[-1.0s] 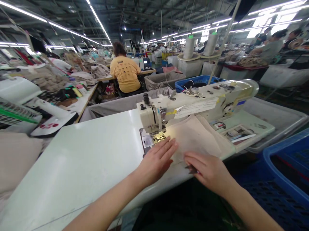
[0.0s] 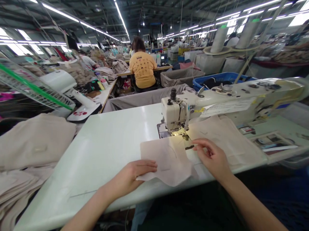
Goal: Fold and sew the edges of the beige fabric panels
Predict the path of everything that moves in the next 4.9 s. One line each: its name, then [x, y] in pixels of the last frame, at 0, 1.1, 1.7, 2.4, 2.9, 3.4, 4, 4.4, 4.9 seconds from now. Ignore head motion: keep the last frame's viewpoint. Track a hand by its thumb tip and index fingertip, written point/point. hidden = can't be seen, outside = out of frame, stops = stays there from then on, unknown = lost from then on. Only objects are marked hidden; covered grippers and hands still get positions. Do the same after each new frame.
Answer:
beige fabric panel: [167, 160] [168, 164] [164, 167] [165, 157] [164, 154] [163, 153] [162, 158] [162, 158] [163, 159]
small dark thread snips: [207, 152] [184, 145] [172, 149] [237, 172] [196, 155] [193, 156] [191, 158] stops
left hand: [150, 176]/[159, 172] [148, 181]/[160, 177] [145, 182]/[160, 178] [151, 169]/[155, 171] [150, 164]/[149, 172] [147, 155]/[145, 163] [140, 161]/[140, 161] [137, 163]/[142, 164] [142, 160]/[147, 159]
right hand: [194, 149]/[190, 147] [182, 145]/[182, 147] [172, 149]/[172, 151] [226, 170]/[231, 175] [184, 154]/[186, 157] [183, 152]/[190, 155] [183, 155]/[180, 155] stops

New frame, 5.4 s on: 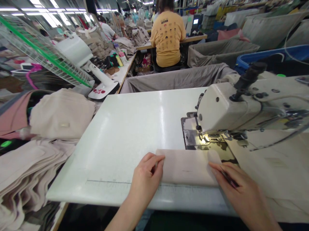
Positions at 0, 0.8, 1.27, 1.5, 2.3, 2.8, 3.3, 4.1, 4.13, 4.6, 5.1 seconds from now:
beige fabric panel: [187, 167] [186, 166] [185, 165] [185, 164] [184, 164] [184, 164] [189, 147] [193, 139] [193, 139] [192, 139] [190, 129]
small dark thread snips: [228, 178] [227, 176] [228, 173] [228, 173] [226, 171] [223, 170] [212, 170] [206, 168] stops
left hand: [160, 161]/[166, 160] [162, 160]/[166, 160] [163, 158]/[166, 158] [164, 158]/[165, 158] [163, 159]/[165, 158] [164, 159]/[165, 157] [182, 136]/[177, 133] [195, 131]/[196, 124] [195, 131]/[196, 124] [194, 129]/[197, 123] [200, 159]/[204, 158]
right hand: [215, 171]/[209, 167] [214, 169]/[209, 166] [215, 165]/[210, 164] [216, 164]/[210, 165] [215, 163]/[210, 164] [216, 165]/[211, 162] [216, 171]/[208, 164] [207, 167]/[202, 161] [207, 167]/[202, 161] [208, 165]/[202, 161] [212, 169]/[202, 156]

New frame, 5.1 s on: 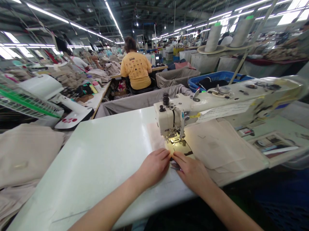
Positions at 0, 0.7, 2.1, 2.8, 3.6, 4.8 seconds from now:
beige fabric panel: [158, 138] [154, 127] [152, 126] [147, 163] [147, 145] [147, 160]
small dark thread snips: [175, 166] [173, 156] [173, 156] [178, 167] [172, 152] [177, 161]
left hand: [168, 160]/[172, 159] [164, 148]/[169, 144] [165, 149]/[169, 143] [171, 173]/[175, 161] [167, 152]/[170, 146] [169, 176]/[174, 163]
right hand: [180, 166]/[171, 157] [176, 157]/[168, 149] [176, 158]/[169, 152] [183, 168]/[174, 161] [174, 153]/[169, 150] [179, 162]/[172, 156]

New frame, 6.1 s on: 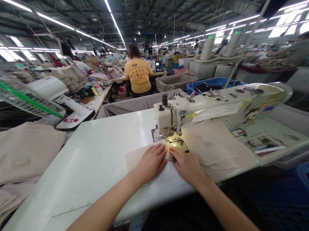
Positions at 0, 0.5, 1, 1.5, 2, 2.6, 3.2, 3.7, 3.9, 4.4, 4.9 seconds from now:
beige fabric panel: [146, 156] [146, 150] [145, 140] [145, 139] [141, 154] [155, 157] [148, 158] [147, 152] [148, 152] [148, 152] [148, 148]
small dark thread snips: [172, 158] [172, 156] [171, 153] [171, 154] [175, 151] [181, 160] [179, 168] [175, 159] stops
left hand: [166, 161]/[170, 153] [167, 159]/[171, 154] [163, 145]/[167, 142] [162, 147]/[166, 142] [157, 159]/[164, 152] [140, 152]/[137, 152] [163, 159]/[166, 154] [166, 153]/[170, 147] [166, 153]/[170, 148] [166, 152]/[170, 146] [168, 161]/[171, 158]
right hand: [178, 161]/[169, 154] [176, 157]/[168, 151] [174, 153]/[168, 148] [174, 155]/[168, 149] [179, 154]/[172, 148] [182, 161]/[172, 158] [185, 169]/[172, 166] [182, 160]/[169, 158] [182, 160]/[170, 157] [181, 159]/[169, 157] [181, 160]/[169, 155]

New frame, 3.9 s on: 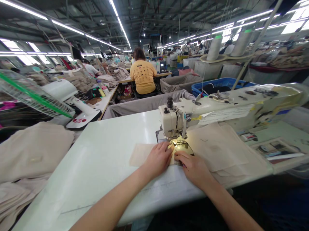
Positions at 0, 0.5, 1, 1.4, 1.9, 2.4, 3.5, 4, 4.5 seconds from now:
beige fabric panel: [152, 154] [152, 154] [152, 150] [150, 140] [150, 138] [151, 139] [174, 182] [176, 177] [175, 176]
small dark thread snips: [180, 162] [179, 162] [178, 164] [175, 153] [177, 159] [176, 158] [179, 160] stops
left hand: [171, 155]/[174, 150] [171, 154]/[174, 149] [172, 164]/[176, 161] [169, 149]/[172, 150] [167, 149]/[172, 144] [167, 148]/[172, 144] [165, 155]/[168, 153] [168, 154]/[173, 150] [168, 155]/[172, 151]
right hand: [186, 164]/[174, 160] [185, 162]/[174, 159] [185, 164]/[173, 158] [180, 153]/[170, 150] [182, 159]/[172, 153] [182, 159]/[172, 152] [181, 162]/[173, 155] stops

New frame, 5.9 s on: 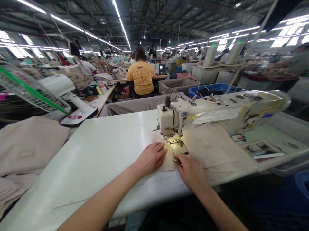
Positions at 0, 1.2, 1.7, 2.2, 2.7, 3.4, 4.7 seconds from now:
beige fabric panel: [165, 146] [148, 110] hidden hidden hidden hidden hidden
beige fabric panel: [207, 145] [210, 144] [212, 144] [196, 151] [166, 167] [163, 159] [161, 171]
small dark thread snips: [178, 161] [201, 161] [209, 166] [198, 177] [194, 191] [190, 156] [186, 168]
left hand: [163, 156]/[168, 151] [155, 152]/[159, 144] [155, 151]/[158, 144] [180, 167]/[191, 159] [149, 178]/[157, 177] [143, 158]/[140, 168] [135, 170]/[141, 168]
right hand: [178, 162]/[174, 158] [200, 161]/[193, 154] [212, 169]/[199, 156] [203, 174]/[190, 169] [193, 193]/[182, 179] [180, 155]/[186, 156] [176, 165]/[174, 163]

